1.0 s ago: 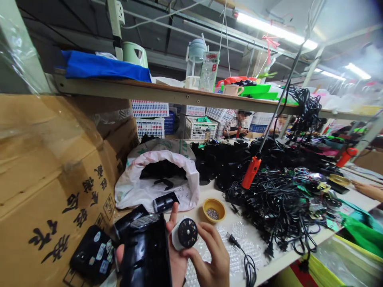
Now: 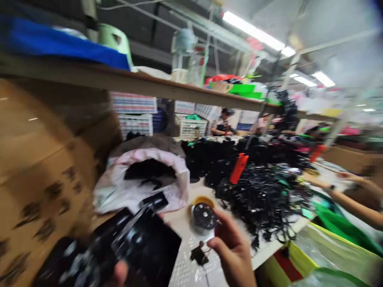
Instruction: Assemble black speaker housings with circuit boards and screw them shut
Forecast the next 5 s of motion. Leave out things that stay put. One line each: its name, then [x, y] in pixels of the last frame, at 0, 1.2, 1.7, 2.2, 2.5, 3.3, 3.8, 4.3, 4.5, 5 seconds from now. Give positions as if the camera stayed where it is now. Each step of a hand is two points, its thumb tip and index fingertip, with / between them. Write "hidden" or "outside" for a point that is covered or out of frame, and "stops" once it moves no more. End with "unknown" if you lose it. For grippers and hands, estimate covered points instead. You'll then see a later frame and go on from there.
green circuit board with round module and power cord: [203, 227] outside [159, 286] [168, 279] outside [155, 281] [154, 270] [143, 270] [146, 273] [147, 272]
black housing half with honeycomb top: [147, 247] hidden hidden hidden [145, 257] [156, 261] [154, 253] [139, 254] [142, 255] [144, 254]
right hand: [204, 242]/[205, 213] outside/[160, 262] unknown

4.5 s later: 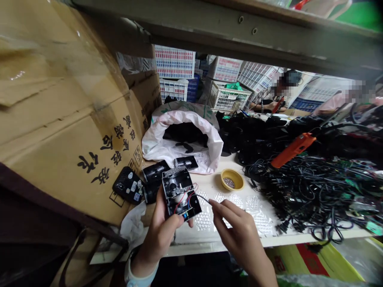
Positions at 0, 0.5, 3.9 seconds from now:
right hand: [217, 212]/[206, 203] [210, 220]/[199, 221] [171, 237]/[160, 171]

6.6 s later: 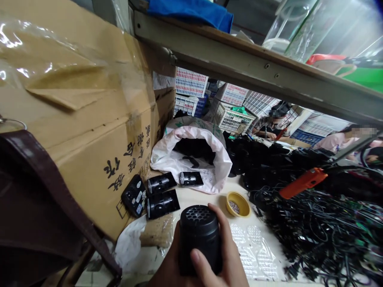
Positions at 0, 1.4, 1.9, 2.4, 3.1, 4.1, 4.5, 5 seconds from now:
black housing half with honeycomb top: [189, 238] hidden hidden outside [192, 264] [183, 258] stops
black curved housing cover half: [206, 239] hidden hidden outside [196, 271] [186, 258] stops
right hand: [195, 247]/[210, 208] [234, 246]/[231, 238] [239, 247]/[239, 236] [238, 249]/[193, 247] [212, 207]/[204, 218] [225, 198]/[224, 199] [202, 227]/[202, 229] [192, 240]/[193, 230]

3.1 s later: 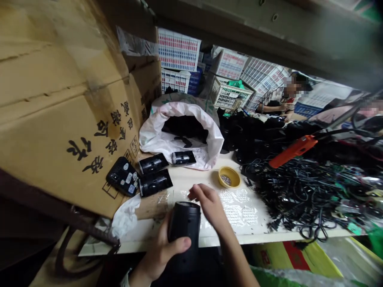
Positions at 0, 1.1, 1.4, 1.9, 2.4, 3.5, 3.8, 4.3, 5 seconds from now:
black housing half with honeycomb top: [181, 230] [174, 226] [175, 225] [175, 225] [170, 227] [169, 227] [167, 233] [168, 231] [166, 221]
black curved housing cover half: [185, 234] [177, 225] [178, 225] [178, 225] [175, 227] [173, 227] [171, 233] [173, 231] [170, 221]
left hand: [186, 235]/[183, 210] [175, 220]/[171, 196] [178, 220]/[172, 196] [179, 220]/[172, 196] [169, 220]/[170, 196] [166, 218]/[170, 197] [165, 224]/[180, 201] [167, 223]/[180, 206] [162, 216]/[178, 213]
right hand: [200, 181]/[194, 192] [216, 173]/[215, 174] [190, 199]/[190, 201] [181, 211]/[182, 202] unknown

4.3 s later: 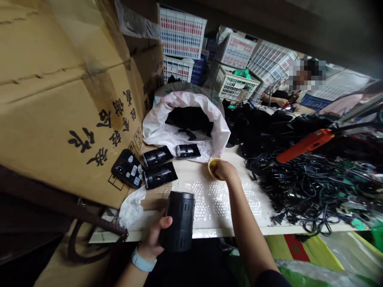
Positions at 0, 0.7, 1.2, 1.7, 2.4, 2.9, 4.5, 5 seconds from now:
black housing half with honeycomb top: [175, 222] [173, 213] [172, 211] [172, 212] [173, 211] [175, 211] hidden hidden
black curved housing cover half: [179, 222] [176, 213] [175, 211] [175, 212] [176, 211] [178, 211] hidden hidden
orange electric screwdriver: [305, 145] [305, 145] [305, 145] [305, 145] [305, 145] [305, 145] [305, 145] [295, 146]
left hand: [173, 215]/[186, 197] [169, 208]/[184, 204] [167, 206]/[180, 207] [167, 209]/[179, 202] [171, 207]/[182, 202] [177, 208]/[178, 191] unknown
right hand: [215, 170]/[218, 168] [203, 191]/[206, 193] [186, 224]/[193, 219] [214, 170]/[217, 176] [211, 176]/[212, 178] [184, 231]/[181, 228] [276, 148]/[275, 155] [290, 138]/[296, 138]

